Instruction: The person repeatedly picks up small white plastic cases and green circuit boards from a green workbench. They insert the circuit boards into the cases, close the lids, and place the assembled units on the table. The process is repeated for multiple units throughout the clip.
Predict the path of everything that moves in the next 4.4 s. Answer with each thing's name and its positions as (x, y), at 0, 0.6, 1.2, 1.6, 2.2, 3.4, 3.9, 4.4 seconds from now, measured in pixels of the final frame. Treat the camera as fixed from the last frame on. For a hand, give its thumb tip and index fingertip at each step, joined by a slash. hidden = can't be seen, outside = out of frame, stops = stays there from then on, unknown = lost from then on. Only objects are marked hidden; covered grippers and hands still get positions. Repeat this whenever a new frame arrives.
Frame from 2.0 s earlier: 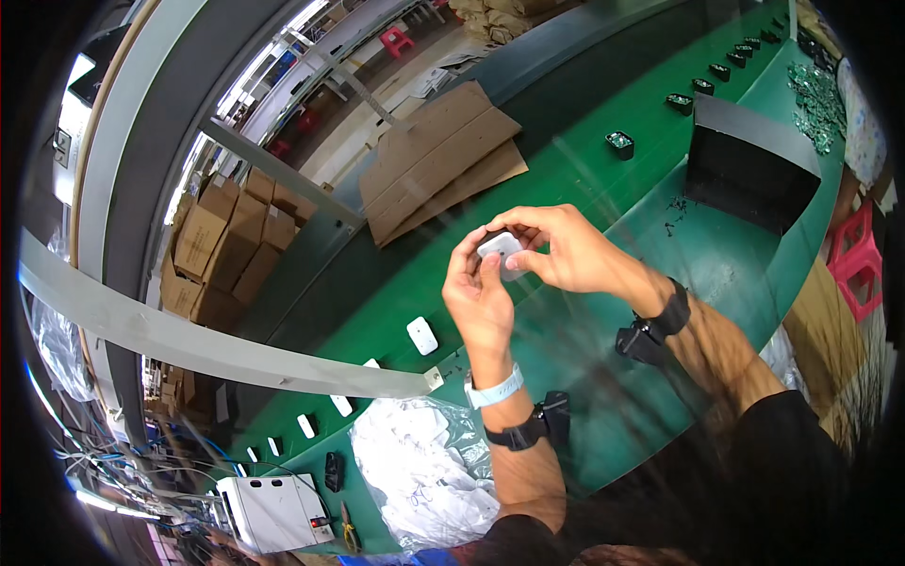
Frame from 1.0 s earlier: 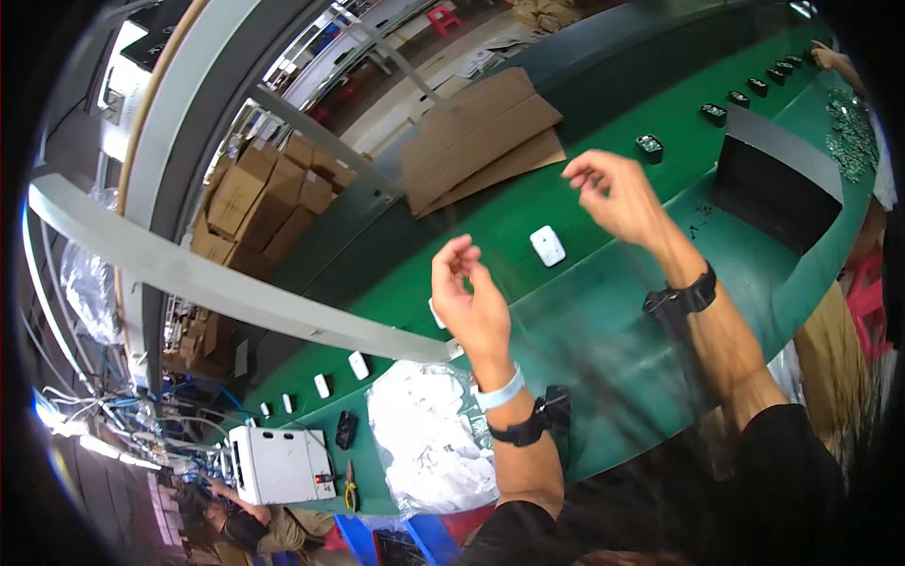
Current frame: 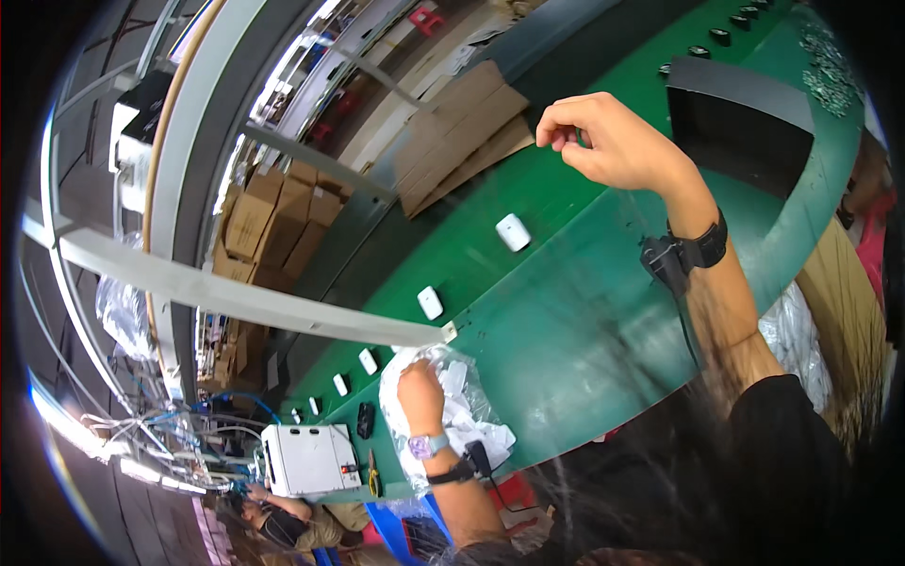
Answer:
white plastic lid: hidden (437, 233) (448, 227) (469, 221) (481, 223) (485, 227) (476, 225) (498, 182)
small black button piece: hidden hidden hidden hidden hidden (487, 225) (488, 226) (498, 178)
left hand: (430, 369)/(428, 365) (450, 260)/(424, 221) (451, 231)/(438, 207) (478, 230)/(447, 201) (483, 232)/(489, 214) (482, 233)/(487, 216) (474, 230)/(483, 214) (467, 210)/(499, 187)
right hand: (570, 145)/(556, 141) (630, 223)/(626, 222) (669, 279)/(666, 276) (572, 231)/(570, 225) (501, 221)/(499, 213) (505, 220)/(493, 201) (498, 235)/(477, 203) (513, 209)/(480, 162)

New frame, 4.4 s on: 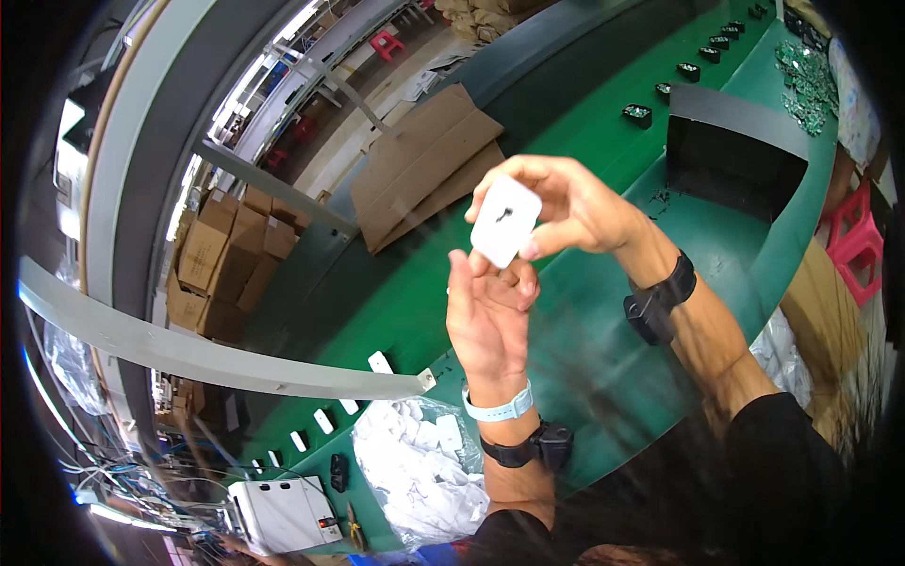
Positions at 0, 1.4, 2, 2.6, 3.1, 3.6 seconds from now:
white plastic lid: (505, 221) (460, 261) (456, 279) (462, 279) (450, 265) (460, 278)
black case with circuit board: hidden (432, 299) (432, 292) (436, 293) (418, 270) (446, 270)
small black button piece: (505, 215) (454, 257) hidden hidden hidden hidden
left hand: (459, 252)/(495, 225) (442, 311)/(420, 273) (446, 306)/(434, 269) (458, 308)/(437, 270) (441, 286)/(420, 247) (453, 283)/(432, 252)
right hand: (524, 254)/(481, 195) (475, 289)/(443, 238) (471, 310)/(441, 257) (476, 315)/(443, 263) (470, 287)/(463, 266) (476, 286)/(448, 248)

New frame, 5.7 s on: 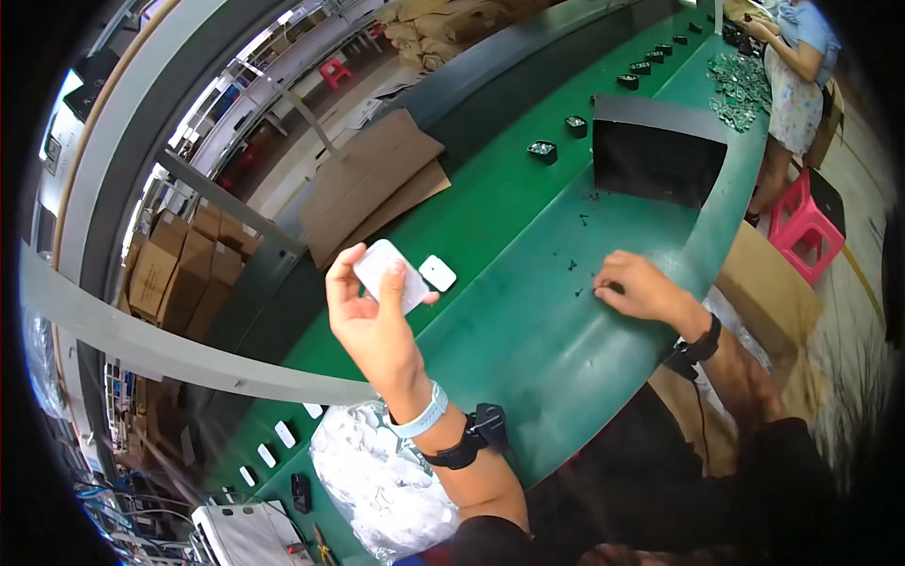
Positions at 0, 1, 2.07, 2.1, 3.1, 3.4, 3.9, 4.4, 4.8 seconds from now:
white plastic lid: (390, 276) (378, 279) (391, 259) (389, 261) (357, 271) (353, 272) (364, 271) (399, 266) (399, 270)
left hand: (393, 261)/(366, 243) (382, 279)/(355, 247) (387, 275)/(380, 254) (383, 273)/(379, 253) (375, 266)/(349, 252) (372, 272)/(345, 257) (385, 272)/(349, 249) (422, 272)/(391, 243) (421, 275)/(394, 245)
right hand: (603, 294)/(603, 289) (595, 291)/(592, 293) (417, 270)/(420, 258) (417, 271)/(420, 259) (499, 279)/(497, 279) (519, 300)/(512, 299) (471, 283)/(473, 279) (409, 258)/(416, 248) (411, 264)/(412, 254)

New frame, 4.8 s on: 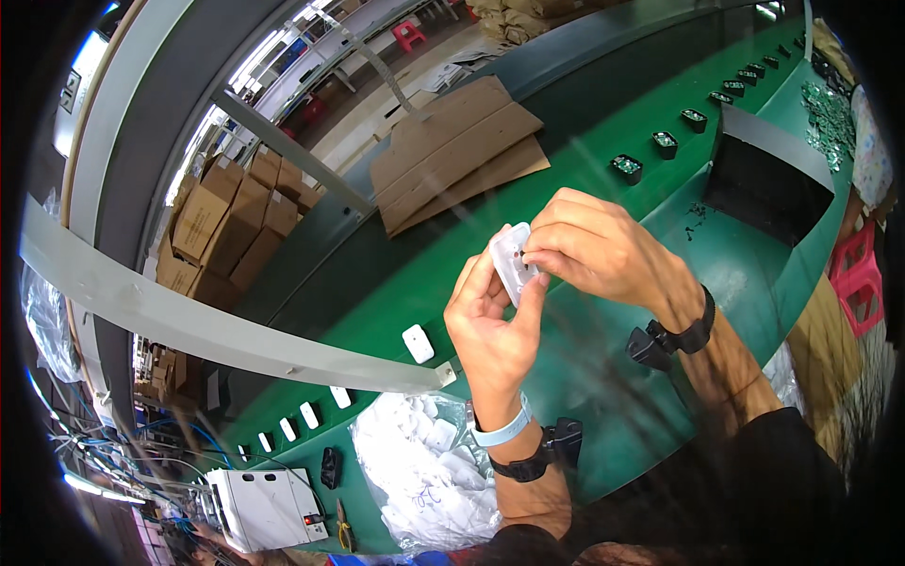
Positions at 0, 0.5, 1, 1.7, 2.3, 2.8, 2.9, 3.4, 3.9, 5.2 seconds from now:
white plastic lid: (515, 262) (516, 262) (517, 248) (514, 249) (509, 254) (486, 259) (493, 258) (495, 251) (502, 243) (512, 239)
black case with circuit board: (626, 168) (626, 168) (626, 168) (626, 168) (626, 168) (608, 182) (609, 180) (556, 211) (551, 244) (501, 252)
small black button piece: (522, 255) (520, 258) (517, 246) (513, 249) (499, 250) (490, 251) (496, 250) (494, 243) (499, 235) hidden
left hand: (540, 273)/(511, 232) (540, 273)/(516, 232) (521, 274)/(497, 233) (512, 263)/(495, 233) (505, 259)/(501, 240) (483, 259)/(486, 257) (485, 259)/(491, 253) (477, 253)/(497, 231) (474, 252)/(493, 219) (530, 255)/(497, 228)
right hand: (537, 260)/(542, 249) (535, 264)/(539, 250) (532, 241)/(514, 214) (531, 240)/(514, 215) (521, 245)/(513, 230) (610, 199)/(605, 171) (606, 201)/(600, 179) (572, 203)/(563, 177) (554, 230)/(534, 210) (522, 244)/(509, 216)

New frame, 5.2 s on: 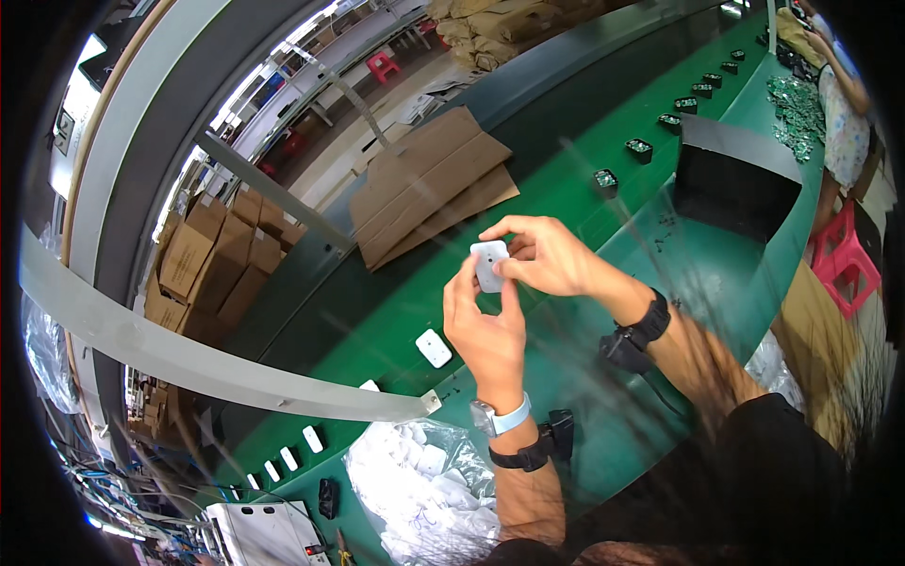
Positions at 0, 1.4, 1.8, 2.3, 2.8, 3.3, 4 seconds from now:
white plastic lid: (491, 265) (505, 273) stops
white plastic lid: hidden hidden hidden hidden (522, 344) (430, 275) (446, 275)
left hand: (508, 279)/(475, 255) (370, 493)/(375, 459) (446, 463)/(433, 448) (424, 450)/(402, 429) (518, 362)/(535, 358) (450, 314)/(435, 279) (458, 297)/(416, 272)
right hand: (500, 270)/(487, 243) (519, 264)/(502, 243) (532, 219)/(520, 198) (589, 175)/(579, 163) (639, 158)/(631, 147) (607, 234)/(606, 237) (646, 273)/(638, 272)

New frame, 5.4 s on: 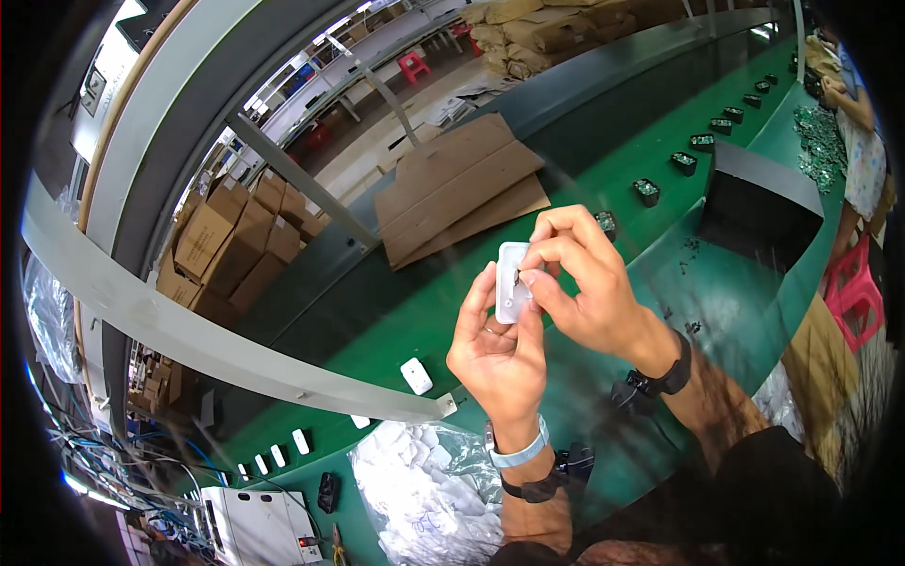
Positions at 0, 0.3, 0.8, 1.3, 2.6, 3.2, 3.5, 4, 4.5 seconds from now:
white plastic lid: (513, 282) (516, 281) (522, 285) (495, 292) (494, 275) (496, 274) (511, 269) (519, 266) (522, 270)
black case with circuit board: (605, 224) (605, 224) (605, 224) hidden (581, 285) (576, 281) (573, 278) (568, 273) (571, 269)
small black button piece: (518, 276) (519, 273) (524, 278) (495, 286) (508, 307) (516, 293) (521, 284) (525, 266) (526, 263)
left hand: (532, 298)/(489, 261) (536, 294)/(494, 264) (531, 301)/(507, 269) (491, 292)/(490, 284) (471, 285)/(490, 257) (475, 284)/(503, 255) (504, 285)/(515, 247) (526, 283)/(526, 257) (530, 288)/(530, 267)
right hand: (532, 275)/(533, 261) (533, 275)/(535, 263) (535, 279)/(532, 254) (549, 226)/(543, 196) (570, 283)/(573, 277) (533, 313)/(526, 303) (538, 286)/(539, 279) (542, 268)/(548, 258) (544, 266)/(551, 257)

